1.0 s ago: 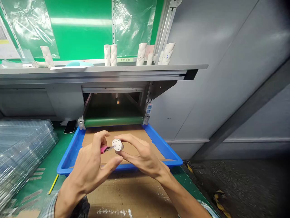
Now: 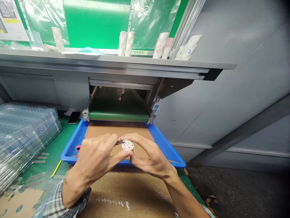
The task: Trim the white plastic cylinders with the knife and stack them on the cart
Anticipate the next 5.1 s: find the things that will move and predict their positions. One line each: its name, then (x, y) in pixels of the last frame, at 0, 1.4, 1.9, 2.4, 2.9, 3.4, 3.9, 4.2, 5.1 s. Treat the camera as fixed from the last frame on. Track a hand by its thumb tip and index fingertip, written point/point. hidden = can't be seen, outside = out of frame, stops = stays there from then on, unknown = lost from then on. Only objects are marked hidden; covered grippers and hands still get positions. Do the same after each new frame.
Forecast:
white plastic cylinder: (128, 145) (128, 142) (131, 143) (134, 144) (129, 142) (130, 138) stops
pink utility knife: (116, 144) (119, 144) (121, 146) (125, 149) (118, 146) (117, 137) (126, 138) stops
left hand: (130, 148)/(115, 146) (130, 148)/(113, 151) (131, 149)/(114, 153) (135, 151)/(123, 155) (130, 148)/(123, 144) (119, 138)/(122, 131) (121, 143)/(128, 130) stops
right hand: (129, 149)/(121, 140) (129, 145)/(126, 135) (130, 144)/(133, 138) (133, 146)/(139, 142) (127, 146)/(129, 135) (128, 142)/(131, 130) (132, 143)/(131, 132) stops

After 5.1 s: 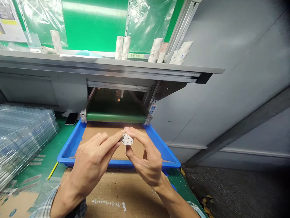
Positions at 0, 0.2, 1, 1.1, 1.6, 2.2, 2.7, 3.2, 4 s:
white plastic cylinder: (127, 139) (126, 139) (127, 139) (126, 139) (125, 138) (122, 143) (120, 144) (128, 141) (124, 144)
pink utility knife: (122, 139) (121, 139) (121, 139) (121, 138) (120, 139) (109, 147) (110, 150) (111, 147) (111, 144)
left hand: (117, 145)/(124, 132) (115, 144)/(124, 132) (116, 144)/(123, 132) (116, 143)/(123, 132) (117, 145)/(119, 131) (121, 147)/(119, 132) (124, 151)/(121, 142) (117, 147)/(117, 140) (126, 148)/(107, 150)
right hand: (129, 143)/(126, 132) (128, 143)/(125, 133) (128, 142)/(125, 133) (128, 142)/(125, 133) (127, 140)/(123, 136) (123, 147)/(130, 132) (123, 137)/(112, 132) (129, 143)/(121, 128) (122, 146)/(121, 137)

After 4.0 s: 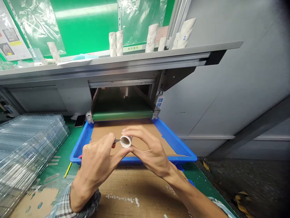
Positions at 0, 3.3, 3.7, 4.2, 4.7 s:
pink utility knife: (114, 142) hidden (95, 192) hidden hidden
white plastic cylinder: (126, 91) (126, 91) (126, 91) (120, 100) (112, 111)
left hand: (129, 145)/(112, 148) outside (119, 193)/(111, 199) unknown
right hand: (125, 144)/(123, 135) (138, 131)/(133, 118) (133, 126)/(130, 126) unknown

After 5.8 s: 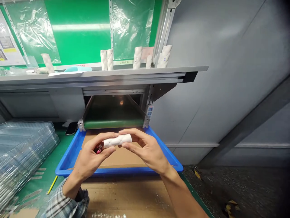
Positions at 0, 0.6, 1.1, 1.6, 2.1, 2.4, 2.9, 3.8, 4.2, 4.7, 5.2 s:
pink utility knife: (99, 150) (94, 153) (95, 154) (94, 154) (95, 158) (95, 159) (95, 159) (94, 158) (94, 157) stops
white plastic cylinder: (118, 140) (115, 143) (114, 143) (113, 144) (115, 146) stops
left hand: (114, 146)/(115, 135) (112, 148)/(112, 137) (112, 148)/(113, 137) (112, 148)/(113, 138) (112, 151)/(115, 139) (112, 151)/(116, 140) (112, 152)/(115, 140) stops
right hand: (121, 145)/(119, 133) (119, 149)/(117, 134) (119, 148)/(116, 136) (123, 144)/(114, 136) (127, 144)/(115, 139) (127, 144)/(115, 139) (127, 144)/(115, 139) (127, 145)/(115, 138) stops

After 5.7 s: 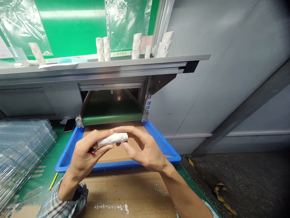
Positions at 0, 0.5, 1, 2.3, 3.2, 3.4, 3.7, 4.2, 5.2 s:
pink utility knife: (93, 151) (101, 139) (104, 144) (96, 148) (95, 146) (95, 149) (94, 147) (101, 146) (105, 145)
left hand: (112, 144)/(112, 133) (100, 138)/(106, 127) (113, 144)/(109, 134) (107, 141)/(112, 135) (105, 139)/(110, 133) (109, 142)/(113, 133) (108, 141)/(110, 131) (111, 143)/(110, 134) (117, 149)/(107, 146)
right hand: (124, 144)/(114, 132) (123, 138)/(118, 130) (122, 142)/(116, 135) (123, 143)/(117, 134) (121, 140)/(115, 131) (122, 135)/(116, 127) (119, 141)/(116, 126) (113, 142)/(111, 135) (117, 149)/(104, 139)

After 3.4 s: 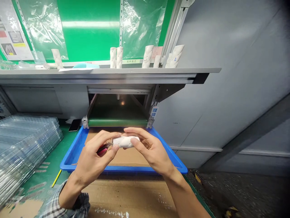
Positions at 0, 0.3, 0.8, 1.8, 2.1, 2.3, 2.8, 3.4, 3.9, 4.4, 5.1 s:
pink utility knife: (103, 150) (102, 148) (108, 148) (113, 147) (114, 148) (114, 150) (114, 147) (116, 149) (118, 151) (112, 151) (121, 143)
white plastic cylinder: (126, 142) (125, 140) (122, 142) (121, 148) (121, 148) (121, 147) (121, 146) (123, 147) (124, 147) (120, 147) (126, 143)
left hand: (117, 144)/(121, 136) (115, 143)/(118, 134) (118, 145)/(117, 136) (124, 152)/(113, 149) (124, 151)/(111, 153) (123, 151)/(111, 155) (123, 150)/(111, 153) (123, 150)/(112, 156) (125, 152)/(115, 156) (119, 151)/(121, 139) (117, 148)/(122, 135)
right hand: (130, 139)/(124, 131) (127, 144)/(125, 130) (120, 145)/(119, 137) (124, 152)/(113, 141) (125, 151)/(115, 141) (124, 150)/(115, 141) (124, 151)/(120, 140) (123, 146)/(123, 142) (123, 146)/(126, 142) (124, 150)/(119, 139) (124, 143)/(126, 137)

